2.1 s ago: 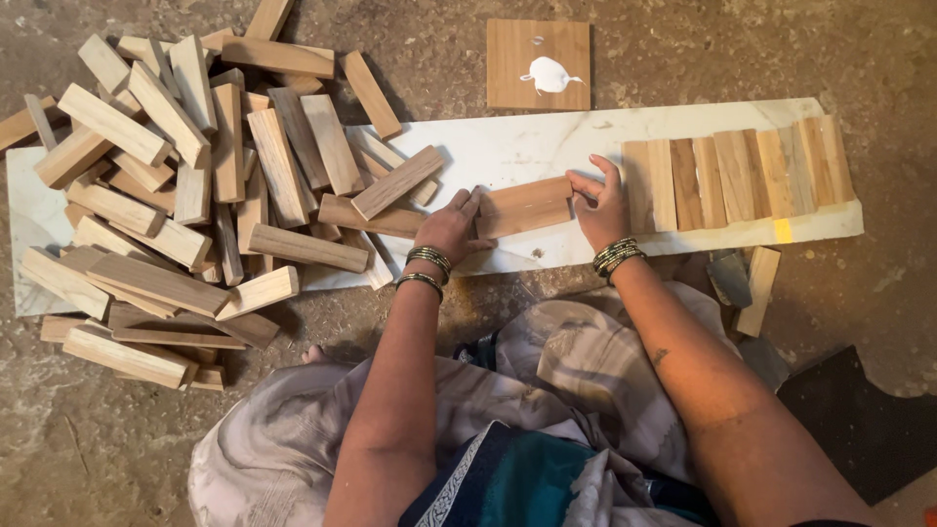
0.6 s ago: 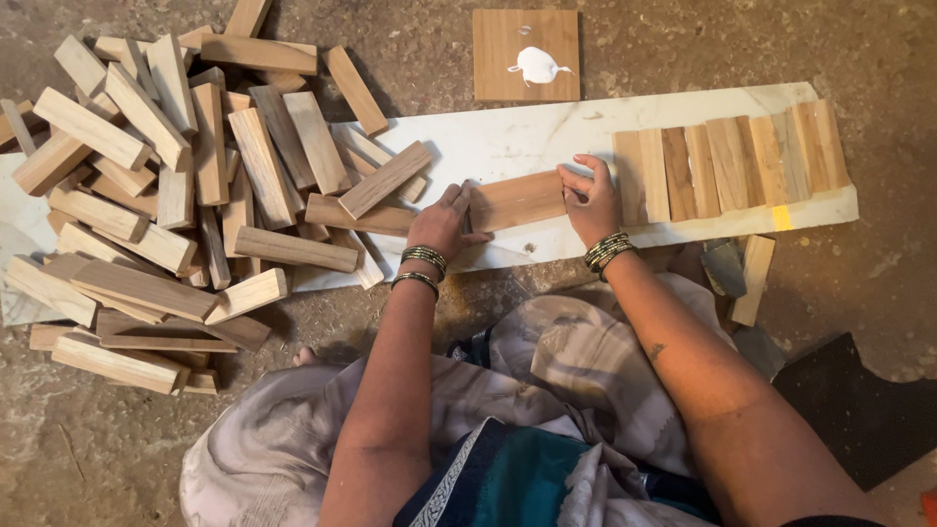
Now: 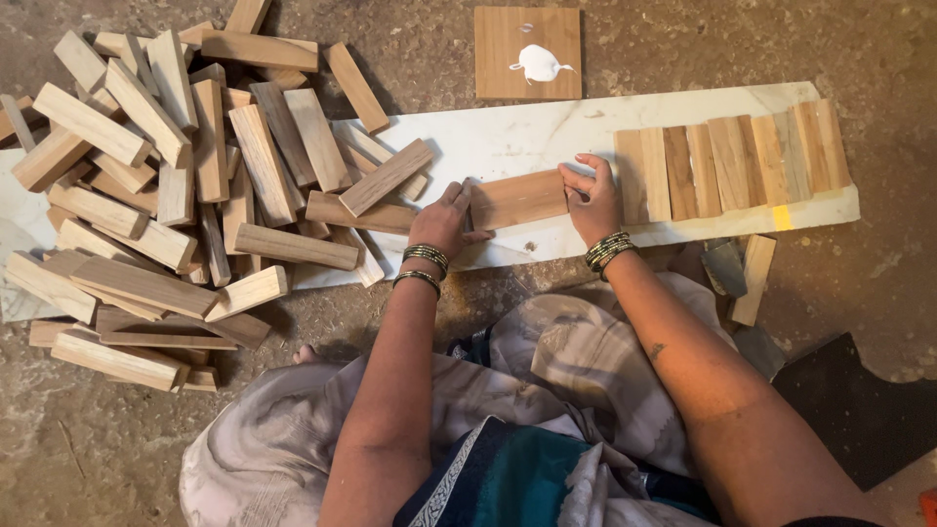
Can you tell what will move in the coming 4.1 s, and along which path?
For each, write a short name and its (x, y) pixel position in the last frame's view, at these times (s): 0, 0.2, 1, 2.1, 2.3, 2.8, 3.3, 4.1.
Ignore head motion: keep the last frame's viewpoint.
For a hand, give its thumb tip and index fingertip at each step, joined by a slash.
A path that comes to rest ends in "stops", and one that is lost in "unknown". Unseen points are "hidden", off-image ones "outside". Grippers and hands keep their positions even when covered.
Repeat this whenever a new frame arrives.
wide brown wooden block: (520, 199) (520, 200) (520, 200) (563, 193) (735, 203) (883, 269) (878, 261) (878, 261)
left hand: (489, 242)/(464, 185) (491, 247)/(465, 180) (495, 239)/(480, 182) (481, 212)/(450, 146) (463, 208)/(432, 144) (418, 227)/(399, 168) (412, 226)/(391, 170) (234, 162)/(202, 155)
right hand: (567, 189)/(577, 161) (560, 192)/(578, 156) (540, 223)/(537, 170) (565, 222)/(576, 169) (694, 244)/(741, 197) (826, 292)/(887, 280) (839, 280)/(911, 266) (374, 129)/(387, 98)

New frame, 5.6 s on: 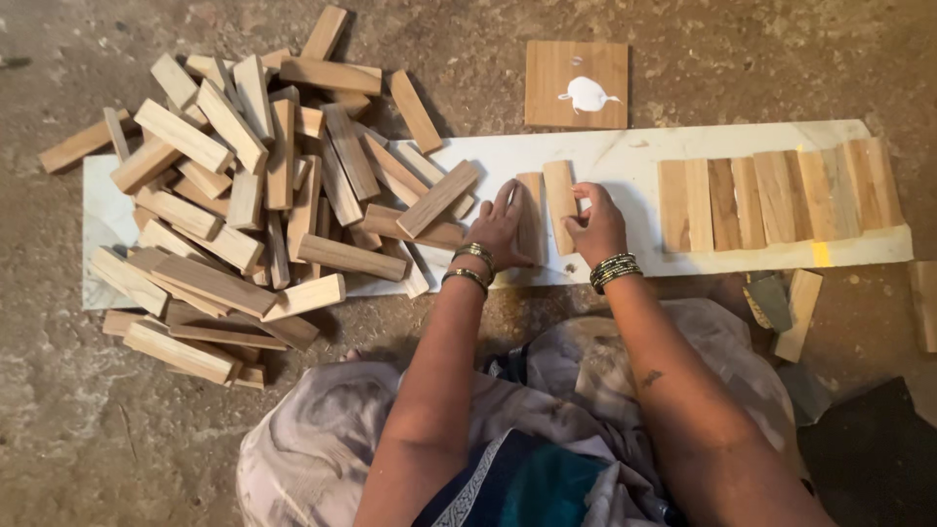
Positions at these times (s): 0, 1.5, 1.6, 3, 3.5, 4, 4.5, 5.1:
light tan wooden slat: (529, 218) (536, 215) (536, 215) (525, 200) (526, 189) (534, 208) stops
pale wooden slat: (562, 206) (561, 212) (559, 212) (589, 197) stops
left hand: (529, 272)/(515, 189) (533, 280)/(534, 185) (532, 279)/(533, 185) (529, 227)/(503, 208) (519, 187)/(530, 184) stops
right hand: (564, 221)/(577, 190) (568, 227)/(577, 199) (568, 227)/(576, 199) (614, 121)/(592, 87) (580, 156)/(565, 127) (579, 169)/(541, 133) (585, 183)/(545, 141) (581, 192)/(544, 158)

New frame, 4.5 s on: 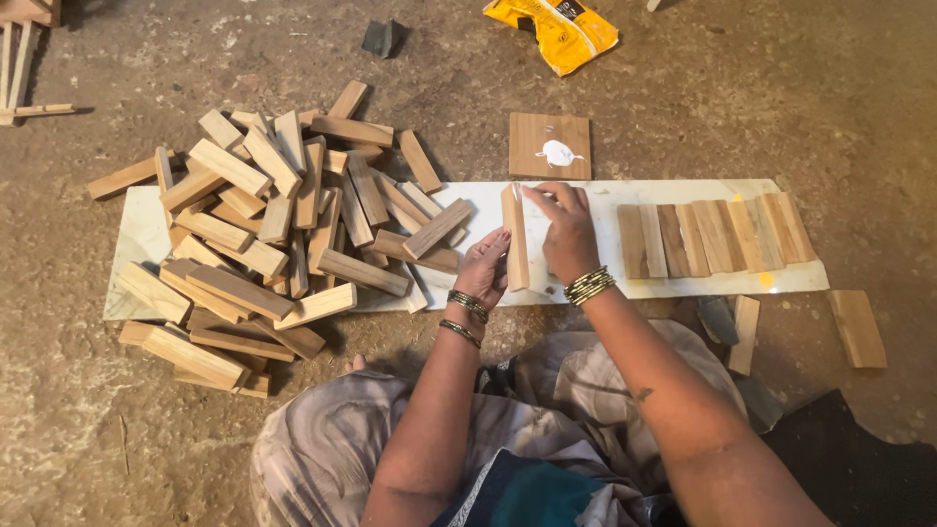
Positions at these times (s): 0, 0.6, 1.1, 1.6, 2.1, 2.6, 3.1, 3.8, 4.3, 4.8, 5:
light tan wooden slat: (515, 237) (513, 237) (514, 239) (508, 240) (503, 241) (496, 234) (508, 234) (506, 228) (502, 228) (506, 232) (500, 235)
left hand: (505, 236)/(515, 228) (504, 237)/(514, 229) (505, 240)/(515, 231) (498, 240)/(507, 231) (493, 241)/(501, 234) (487, 236)/(495, 226) (497, 234)/(507, 227) (497, 229)/(507, 222) (493, 230)/(502, 223) (496, 235)/(506, 230) (489, 234)/(497, 231)
right hand: (558, 225)/(525, 189) (555, 231)/(524, 201) (562, 243)/(530, 214) (548, 270)/(520, 253) (558, 270)/(534, 270) (579, 193)/(557, 160) (570, 197)/(556, 169) (566, 279)/(526, 255) (561, 290)/(527, 265) (565, 276)/(525, 254) (579, 250)/(556, 239)

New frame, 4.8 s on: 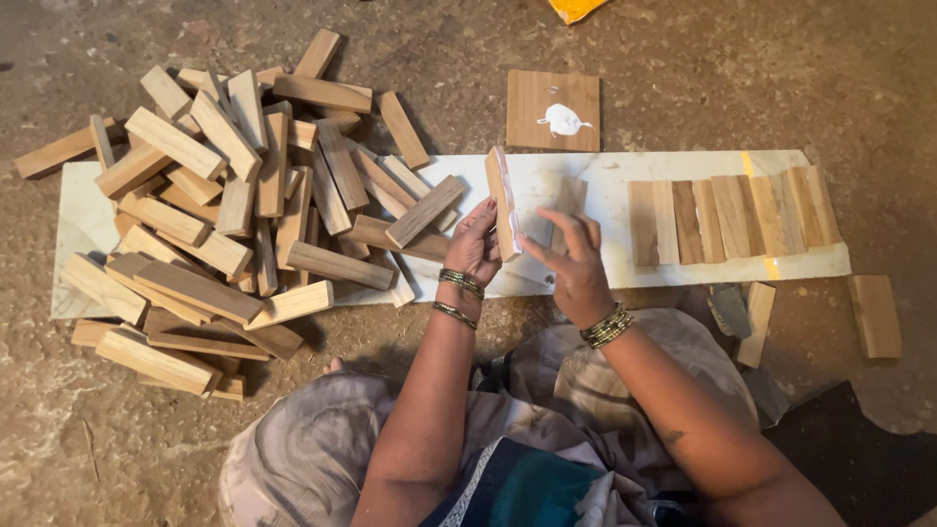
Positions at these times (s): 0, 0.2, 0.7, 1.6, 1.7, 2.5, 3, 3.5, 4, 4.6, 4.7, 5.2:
light tan wooden slat: (502, 203) (496, 207) (514, 236) (516, 236) (518, 237) (519, 236) (520, 236) (522, 235) (518, 219) (519, 221) (526, 233) (526, 235)
pale wooden slat: (568, 208) (568, 208) (570, 217) (549, 224) (547, 226) (547, 225) (547, 225) (546, 224) (543, 209) (543, 211) (550, 225) (550, 226)
left hand: (491, 206)/(502, 200) (484, 205)/(493, 201) (509, 234)/(495, 202) (510, 301)/(502, 203) (511, 300)/(503, 202) (518, 300)/(504, 204) (517, 299)/(509, 199) (521, 297)/(509, 193) (474, 220)/(439, 155) (505, 250)/(474, 180) (530, 285)/(496, 199) (535, 293)/(502, 198)
right hand: (567, 259)/(523, 236) (583, 227)/(558, 215) (545, 239)/(572, 185) (549, 241)/(553, 195) (548, 243)/(553, 198) (546, 241)/(548, 201) (546, 241)/(550, 197) (545, 231)/(567, 187) (512, 236)/(555, 187) (524, 235)/(558, 195) (553, 222)/(576, 194) (555, 227)/(576, 196)

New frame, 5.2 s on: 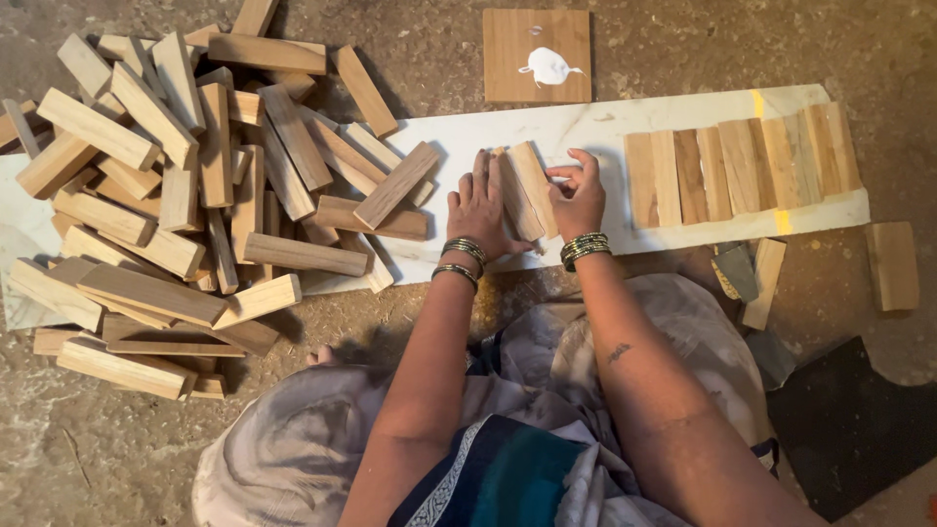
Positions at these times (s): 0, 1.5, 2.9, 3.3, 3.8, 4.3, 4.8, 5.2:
left hand: (528, 257)/(487, 156) (531, 264)/(493, 161) (527, 259)/(485, 159) (526, 257)/(489, 159) (527, 258)/(492, 159) (529, 258)/(494, 159) (529, 258)/(494, 158) (477, 196)/(436, 124)
right hand: (547, 184)/(568, 149) (550, 186)/(555, 159) (554, 190)/(570, 157) (550, 193)/(566, 158) (552, 193)/(565, 161) (552, 193)/(562, 160) (552, 191)/(563, 159) (501, 212)/(541, 149)

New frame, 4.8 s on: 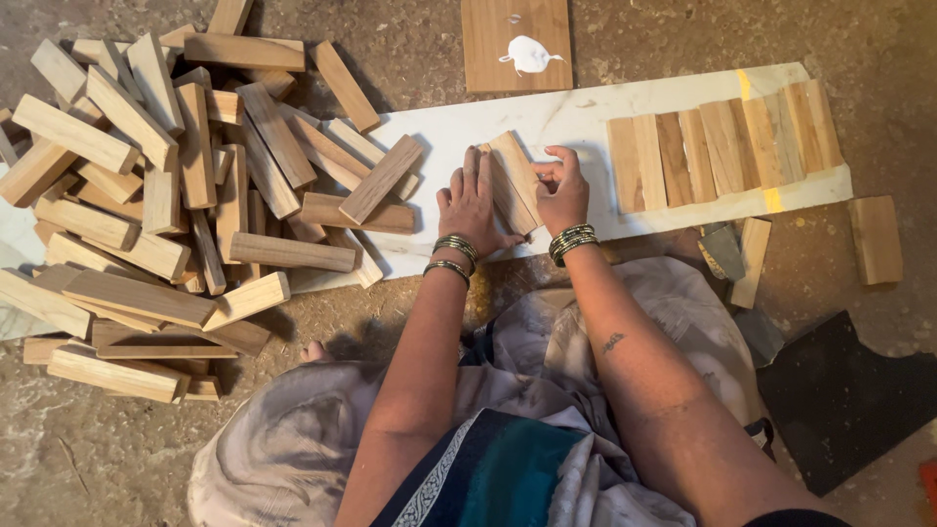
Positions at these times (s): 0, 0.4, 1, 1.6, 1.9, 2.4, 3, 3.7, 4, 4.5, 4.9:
light tan wooden slat: (507, 189) (493, 177) (523, 159) (804, 260) (783, 250) (797, 256) stops
pale wooden slat: (521, 177) (513, 164) (546, 151) (832, 261) (811, 251) stops
brown wooden slat: (293, 252) (293, 252) (293, 252) (293, 252) (293, 252) (308, 241) (321, 232) (384, 164) (470, 186) (477, 199) (484, 195)
brown grained wooden slat: (381, 179) (381, 179) (381, 179) (381, 179) (381, 179) (381, 179) (381, 179) (483, 138) (533, 158) (527, 176) (513, 182)
left hand: (519, 249)/(480, 150) (465, 189)/(420, 118) (416, 161)/(371, 119) (389, 187)/(351, 125) (363, 206)/(323, 140) (284, 173)/(234, 119) (314, 219)/(322, 209) (397, 175)/(382, 143) (488, 201)/(452, 160) (489, 262)/(458, 162) (493, 257)/(461, 156)
right hand: (539, 181)/(548, 149) (489, 204)/(526, 139) (516, 188)/(563, 128) (765, 281)/(836, 250) (748, 268)/(808, 238) (775, 238)/(846, 202) (439, 201)/(422, 152) (497, 168)/(502, 120) (528, 187)/(554, 143) (531, 184)/(543, 135) (520, 191)/(527, 144)

